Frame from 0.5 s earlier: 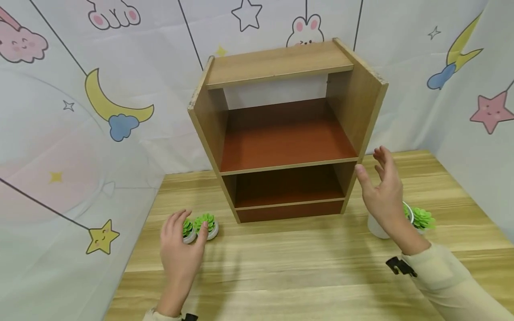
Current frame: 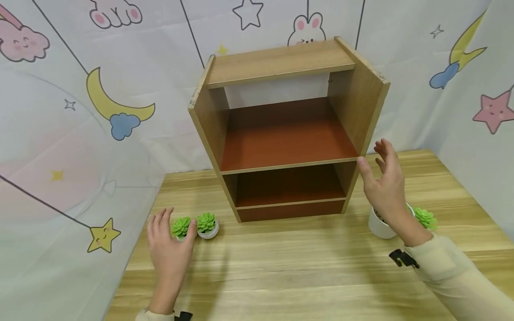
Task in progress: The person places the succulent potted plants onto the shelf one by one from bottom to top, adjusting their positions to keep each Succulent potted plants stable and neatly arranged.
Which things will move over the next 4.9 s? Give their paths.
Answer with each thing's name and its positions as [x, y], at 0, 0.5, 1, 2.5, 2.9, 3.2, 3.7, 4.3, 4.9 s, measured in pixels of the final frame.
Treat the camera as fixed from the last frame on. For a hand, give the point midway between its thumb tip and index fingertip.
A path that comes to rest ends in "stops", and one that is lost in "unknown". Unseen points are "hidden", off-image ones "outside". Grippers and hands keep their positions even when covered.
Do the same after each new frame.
left hand: [182, 213] [179, 214] [173, 217] [173, 221] [175, 222] [177, 224] stops
right hand: [363, 148] [361, 145] [352, 142] [347, 141] stops

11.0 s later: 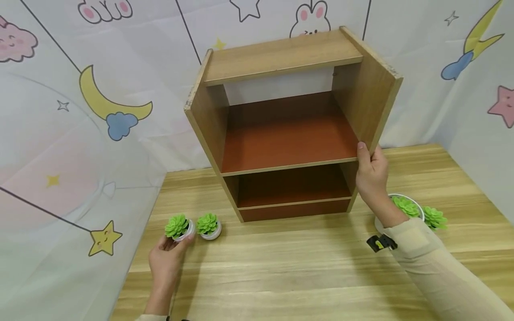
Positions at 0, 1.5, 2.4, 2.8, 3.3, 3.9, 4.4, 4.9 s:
small green succulent in white pot: [180, 228] [181, 226] [183, 227] [183, 228] [185, 227] [192, 228] [196, 230] [203, 230]
left hand: [182, 228] [184, 227] [184, 228] [186, 231] [188, 231] [194, 232] [198, 234] [205, 234]

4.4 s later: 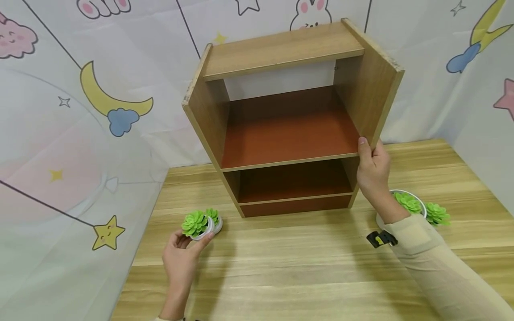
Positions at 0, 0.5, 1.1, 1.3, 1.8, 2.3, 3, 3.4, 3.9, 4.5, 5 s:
small green succulent in white pot: [197, 226] [204, 226] [209, 224] [211, 225] [214, 224] [220, 226] [229, 225] [231, 224] [233, 222] [237, 219] [239, 215]
left hand: [199, 229] [205, 229] [211, 229] [212, 229] [216, 228] [222, 229] [229, 227] [231, 226] [233, 225] [236, 222] [238, 218]

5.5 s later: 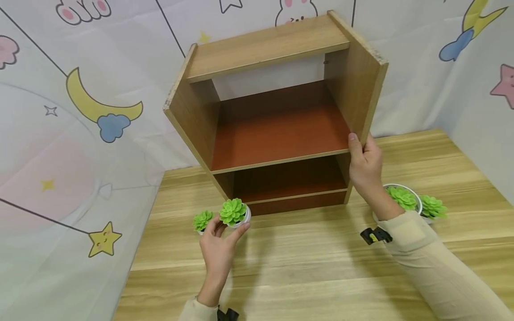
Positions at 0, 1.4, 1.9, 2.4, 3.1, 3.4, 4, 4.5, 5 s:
small green succulent in white pot: [234, 213] [246, 205] [249, 203] [249, 202] [250, 198] [250, 197] [251, 194] [252, 192] [252, 190]
left hand: [234, 216] [245, 208] [246, 205] [247, 204] [248, 201] [249, 199] [249, 196] [249, 194] [249, 192]

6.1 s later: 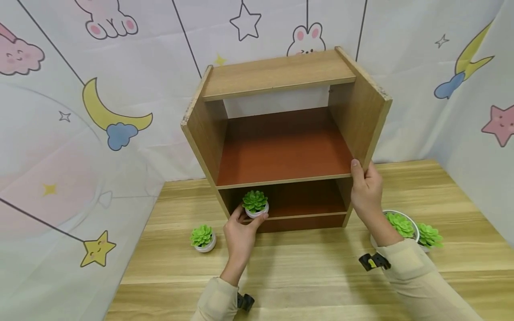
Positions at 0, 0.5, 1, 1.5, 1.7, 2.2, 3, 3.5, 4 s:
left hand: [253, 206] [253, 205] [253, 206] [250, 210] [248, 211] [245, 214] [226, 215] [207, 215] [197, 220]

